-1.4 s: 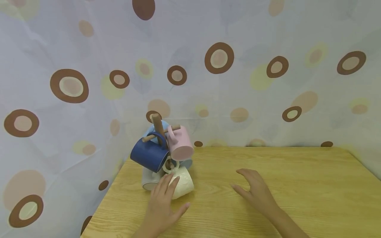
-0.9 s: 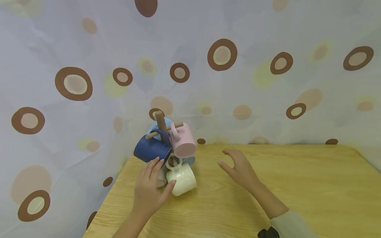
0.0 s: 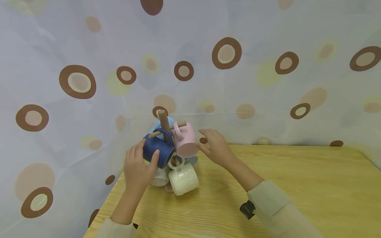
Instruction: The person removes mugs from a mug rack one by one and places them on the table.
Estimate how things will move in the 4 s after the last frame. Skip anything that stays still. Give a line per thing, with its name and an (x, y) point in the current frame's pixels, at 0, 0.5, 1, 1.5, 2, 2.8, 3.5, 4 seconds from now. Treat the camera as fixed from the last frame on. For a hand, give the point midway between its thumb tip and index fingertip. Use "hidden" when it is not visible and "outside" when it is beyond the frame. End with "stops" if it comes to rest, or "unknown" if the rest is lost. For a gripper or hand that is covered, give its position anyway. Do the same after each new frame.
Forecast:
left hand: (158, 145) (157, 136) (161, 134) (161, 134) (163, 134) (163, 134) stops
right hand: (202, 137) (196, 130) (192, 126) (188, 126) (187, 126) (188, 127) (189, 130) (189, 134)

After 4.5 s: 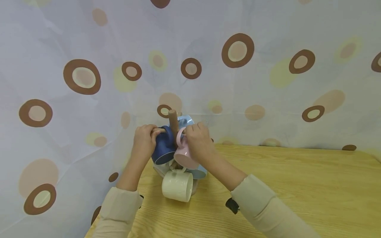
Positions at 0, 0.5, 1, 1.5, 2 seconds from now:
wooden mug rack with hanging mugs: (177, 152) (177, 152) (179, 152) (183, 152) (187, 154)
dark blue mug: (163, 147) (164, 147) (166, 149) (171, 152) (176, 155)
left hand: (165, 130) (165, 129) (167, 130) (171, 133) (175, 137)
right hand: (193, 135) (193, 135) (194, 134) (201, 131) (205, 128)

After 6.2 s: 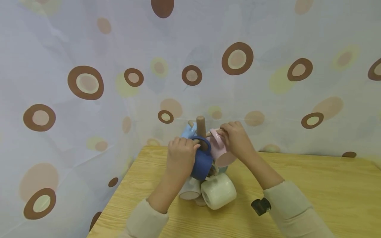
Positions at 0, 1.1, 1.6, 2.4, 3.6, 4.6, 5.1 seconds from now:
wooden mug rack with hanging mugs: (204, 160) (207, 161) (210, 162) (217, 157) (220, 159) (225, 158) (228, 159)
dark blue mug: (199, 163) (204, 164) (205, 164) (206, 157) (207, 153) (214, 157) (219, 160)
left hand: (199, 145) (203, 145) (204, 144) (207, 139) (210, 134) (216, 138) (220, 142)
right hand: (224, 130) (227, 133) (232, 135) (239, 140) (240, 141) (247, 138) (253, 137)

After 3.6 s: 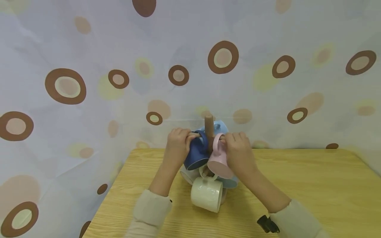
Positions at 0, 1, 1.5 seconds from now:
dark blue mug: (196, 153) (204, 156) (209, 160)
left hand: (198, 134) (205, 138) (209, 142)
right hand: (228, 139) (235, 136) (241, 135)

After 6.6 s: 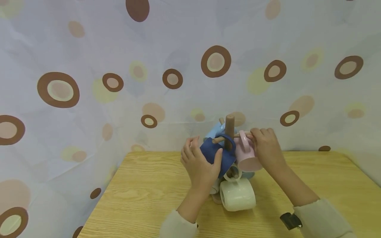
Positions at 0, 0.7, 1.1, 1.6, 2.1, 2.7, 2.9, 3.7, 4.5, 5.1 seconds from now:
dark blue mug: (217, 157) (215, 157) (214, 157) (214, 157) (213, 156) (210, 158) (209, 158) (204, 164) (210, 177) (217, 182)
left hand: (213, 142) (205, 153) (211, 152) (213, 150) (212, 150) (210, 152) (209, 152) (205, 157) (214, 166) (222, 171)
right hand: (252, 135) (253, 135) (252, 135) (253, 135) (251, 135) (251, 136) (251, 136) (251, 134) (237, 168) (235, 182)

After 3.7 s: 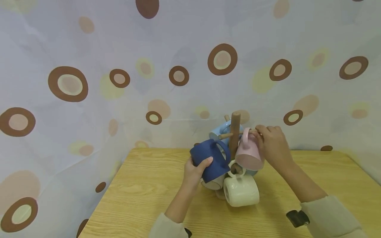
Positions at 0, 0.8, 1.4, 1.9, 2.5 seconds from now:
dark blue mug: (209, 161) (216, 172) (223, 177) (227, 178) (245, 189)
left hand: (210, 153) (220, 162) (228, 167) (232, 170) (222, 146)
right hand: (256, 132) (243, 164) (241, 178) (246, 181) (265, 192)

